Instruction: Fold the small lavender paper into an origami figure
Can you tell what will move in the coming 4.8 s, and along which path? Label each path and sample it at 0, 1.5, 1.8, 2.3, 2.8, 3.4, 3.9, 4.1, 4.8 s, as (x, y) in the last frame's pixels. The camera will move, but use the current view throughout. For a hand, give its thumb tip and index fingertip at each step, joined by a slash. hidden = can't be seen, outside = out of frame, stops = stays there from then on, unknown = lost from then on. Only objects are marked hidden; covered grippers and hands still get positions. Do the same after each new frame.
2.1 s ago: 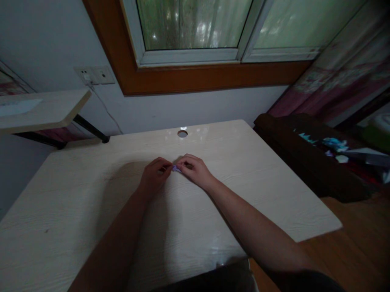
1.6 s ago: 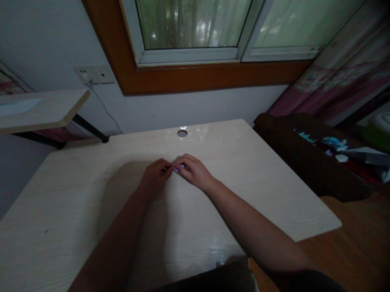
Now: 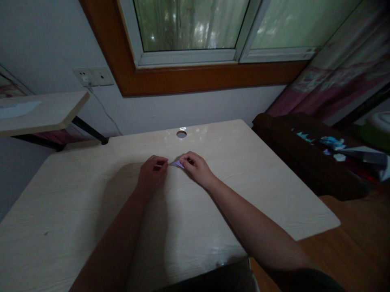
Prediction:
small lavender origami paper: (178, 165) (175, 167) (174, 165) (171, 166) (171, 165) (171, 163) (169, 165) (168, 167) (171, 163)
left hand: (167, 164)/(168, 163) (173, 169)/(172, 168) (171, 166)/(170, 167) (166, 162)/(166, 162) (162, 158)/(164, 161) (171, 164)/(164, 153) stops
right hand: (181, 161)/(180, 162) (177, 165)/(175, 167) (177, 164)/(177, 167) (175, 167)/(176, 171) (176, 167)/(177, 170) (175, 169)/(174, 173) (175, 169)/(175, 166) (174, 168)/(170, 169) (177, 166)/(173, 165)

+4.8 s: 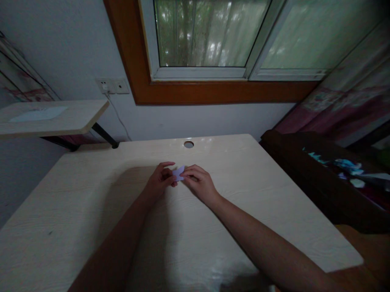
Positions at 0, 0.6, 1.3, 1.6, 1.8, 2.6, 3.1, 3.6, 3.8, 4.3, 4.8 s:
left hand: (177, 177)/(174, 166) (179, 179)/(176, 173) (181, 180)/(179, 178) (179, 178)/(179, 177) (178, 177)/(175, 174) (182, 181)/(180, 179) (180, 179)/(176, 177) stops
right hand: (184, 178)/(180, 176) (183, 176)/(182, 176) (185, 175)/(184, 176) (186, 174)/(187, 174) (185, 175)/(186, 175) (186, 174)/(186, 174) (186, 174)/(186, 173) (185, 175)/(185, 175) (185, 175)/(185, 175) (184, 176)/(188, 170) (184, 175)/(189, 171)

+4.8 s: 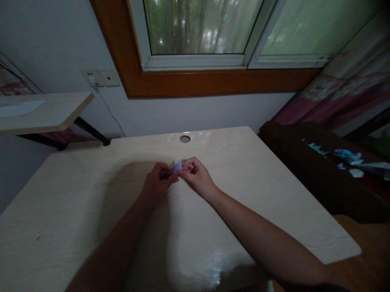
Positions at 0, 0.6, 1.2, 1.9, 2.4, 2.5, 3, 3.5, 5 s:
left hand: (177, 177)/(169, 172) (177, 176)/(169, 172) (178, 175)/(168, 169) (177, 175)/(167, 168) (176, 174)/(167, 167) (176, 174)/(167, 167) (177, 175)/(170, 166) (176, 174)/(169, 164) (174, 171)/(171, 176)
right hand: (179, 172)/(185, 167) (180, 172)/(185, 167) (181, 171)/(186, 167) (179, 173)/(184, 165) (183, 171)/(186, 162) (181, 170)/(185, 161) (178, 173)/(183, 160) (182, 169)/(188, 157) (183, 170)/(179, 167)

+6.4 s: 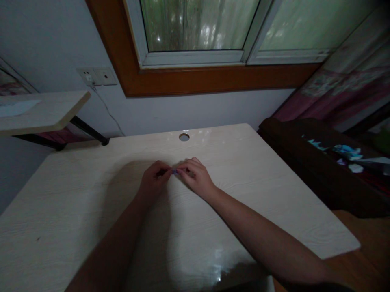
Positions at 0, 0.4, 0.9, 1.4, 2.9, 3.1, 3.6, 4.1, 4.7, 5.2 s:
left hand: (172, 171)/(170, 172) (174, 174)/(173, 173) (174, 173)/(172, 176) (171, 171)/(171, 175) (170, 173)/(172, 170) (169, 176)/(171, 168) (174, 175)/(169, 163) (172, 171)/(165, 158) (175, 174)/(170, 160) (172, 172)/(170, 162)
right hand: (178, 171)/(177, 172) (181, 168)/(180, 171) (181, 169)/(180, 171) (180, 168)/(179, 170) (180, 169)/(175, 166) (184, 167)/(177, 164) (182, 172)/(175, 168) (179, 170)/(177, 160) (178, 172)/(178, 160) (178, 170)/(181, 160)

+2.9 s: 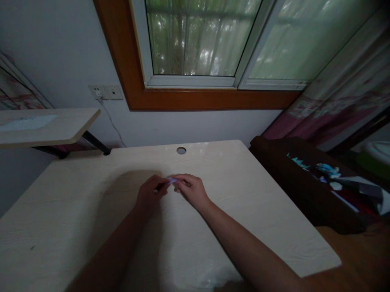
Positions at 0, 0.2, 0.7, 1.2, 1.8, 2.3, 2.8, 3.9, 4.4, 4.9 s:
left hand: (168, 185)/(169, 183) (166, 188)/(168, 180) (171, 187)/(167, 175) (169, 184)/(163, 171) (172, 187)/(168, 172) (169, 184)/(168, 175) (169, 185)/(168, 176) (166, 182)/(166, 173) (168, 187)/(170, 179) (169, 188)/(171, 181)
right hand: (176, 182)/(172, 179) (180, 180)/(174, 177) (178, 184)/(172, 180) (175, 183)/(174, 173) (175, 184)/(175, 173) (175, 182)/(178, 173) (173, 186)/(179, 180) (174, 187)/(170, 186) stops

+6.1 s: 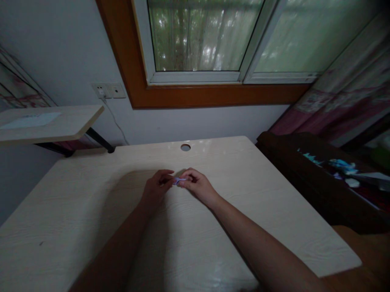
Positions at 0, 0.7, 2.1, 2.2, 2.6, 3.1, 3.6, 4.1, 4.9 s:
left hand: (175, 182)/(172, 173) (176, 182)/(174, 175) (174, 182)/(176, 181) stops

